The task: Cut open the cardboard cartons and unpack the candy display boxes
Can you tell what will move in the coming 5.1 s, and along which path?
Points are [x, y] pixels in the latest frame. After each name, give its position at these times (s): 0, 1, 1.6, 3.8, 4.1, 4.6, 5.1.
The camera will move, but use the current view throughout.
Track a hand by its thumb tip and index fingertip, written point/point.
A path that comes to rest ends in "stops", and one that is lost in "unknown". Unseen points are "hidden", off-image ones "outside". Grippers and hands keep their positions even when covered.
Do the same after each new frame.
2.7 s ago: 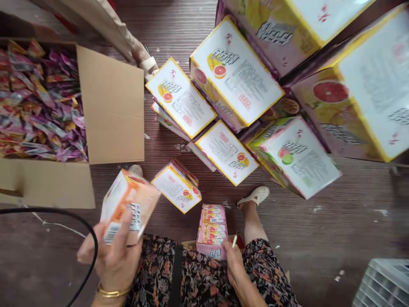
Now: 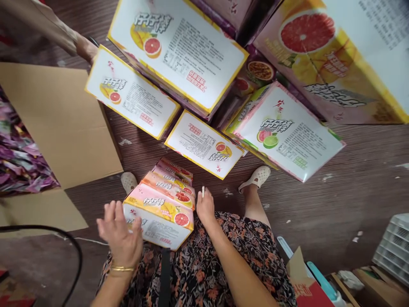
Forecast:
orange candy display box: [167, 188] [167, 188] [167, 188] [170, 181] [166, 184] [128, 136] [105, 121]
pink and yellow candy display box: [158, 218] [154, 219] [154, 215] [159, 209] [159, 212] [122, 162] [104, 147]
white utility knife: [203, 193] hidden hidden hidden hidden hidden [231, 212]
left hand: [140, 212]/[120, 196] [148, 206]/[129, 196] [149, 203]/[130, 193] [151, 203]/[131, 194] [150, 206]/[131, 197] unknown
right hand: [198, 192]/[199, 191] [155, 190]/[162, 191] [165, 203]/[173, 201] unknown

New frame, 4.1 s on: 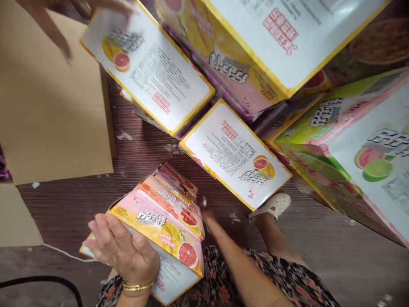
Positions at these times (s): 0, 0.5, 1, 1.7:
orange candy display box: [171, 202] [129, 123] [102, 96] [102, 96]
pink and yellow candy display box: [150, 243] [115, 158] [76, 120] [76, 120]
white utility knife: hidden hidden [255, 257] [256, 230]

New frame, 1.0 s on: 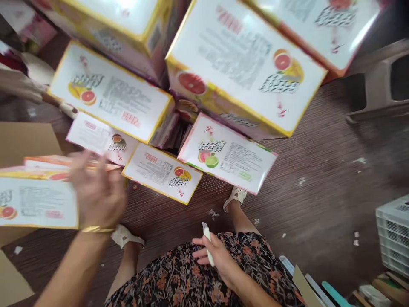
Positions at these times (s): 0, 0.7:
white utility knife: [208, 243] [209, 222]
left hand: [128, 169]/[119, 151] [169, 170]/[166, 161]
right hand: [201, 234]/[200, 235] [205, 223]/[202, 225]

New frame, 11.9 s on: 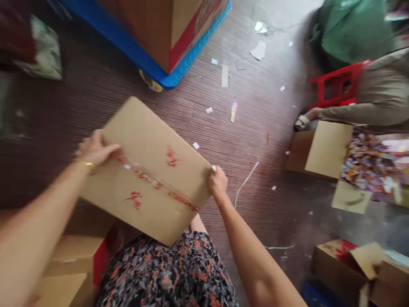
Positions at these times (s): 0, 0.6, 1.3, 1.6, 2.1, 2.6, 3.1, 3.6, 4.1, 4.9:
white utility knife: [214, 169] [151, 154] [142, 146] [171, 187] [204, 229] [213, 229] [213, 219] [207, 222] [183, 244] [186, 204]
taped brown carton with red print: [148, 172] [166, 185] [160, 181] [159, 177] [161, 163] [181, 169] [187, 174] [196, 179] [193, 177] [173, 181]
left hand: [123, 144]/[108, 134] [124, 155]/[115, 141] [125, 155]/[117, 141] [126, 154]/[118, 140] [127, 151]/[118, 136] [203, 204]/[213, 201] [222, 209]/[219, 210] [224, 213]/[222, 212] [222, 212]/[218, 213] [122, 162]/[112, 148]
right hand: [213, 171]/[208, 171] [149, 156]/[149, 164] [143, 150]/[147, 155] [171, 187]/[176, 191] [204, 232]/[205, 234] [217, 231]/[210, 234] [216, 220]/[208, 222] [210, 223]/[203, 224] [188, 244]/[180, 247] [186, 207]/[185, 215]

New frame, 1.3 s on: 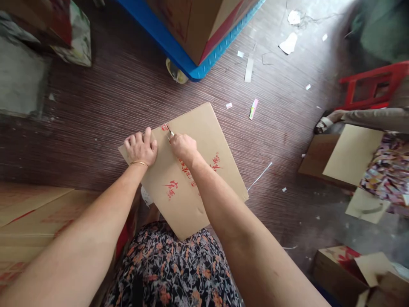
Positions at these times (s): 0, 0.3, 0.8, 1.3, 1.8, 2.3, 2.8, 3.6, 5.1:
white utility knife: [171, 135] [194, 177] [220, 220] [230, 221] [230, 212] [224, 214] [200, 231] [210, 194] [205, 110]
taped brown carton with red print: [185, 171] [184, 167] [184, 153] [208, 161] [214, 166] [223, 171] [221, 169] [195, 172] [186, 179]
left hand: [156, 142]/[149, 128] [158, 141]/[150, 127] [158, 138]/[151, 123] [223, 197]/[232, 195] [240, 203]/[237, 204] [241, 207]/[241, 206] [240, 207]/[237, 206] [153, 148]/[144, 134] [144, 147]/[149, 145]
right hand: [173, 138]/[174, 144] [195, 177]/[197, 182] [220, 222]/[220, 225] [234, 223]/[226, 225] [233, 213]/[225, 214] [227, 215]/[219, 215] [205, 231]/[196, 233] [211, 197]/[208, 204] [209, 113]/[210, 115]

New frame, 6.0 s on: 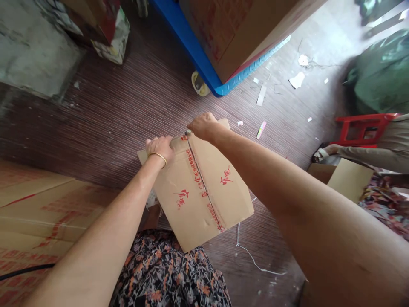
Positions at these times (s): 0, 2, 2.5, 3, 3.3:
white utility knife: [189, 131] [228, 231] [219, 214] [215, 213] [217, 217]
taped brown carton with red print: [199, 183] [201, 172] [200, 174] [203, 175] [204, 177]
left hand: [171, 147]/[170, 146] [164, 145]/[154, 142] unknown
right hand: [196, 131]/[191, 131] [229, 227]/[219, 221] [218, 216]/[213, 216] [216, 215]/[211, 215] [218, 218]/[212, 218]

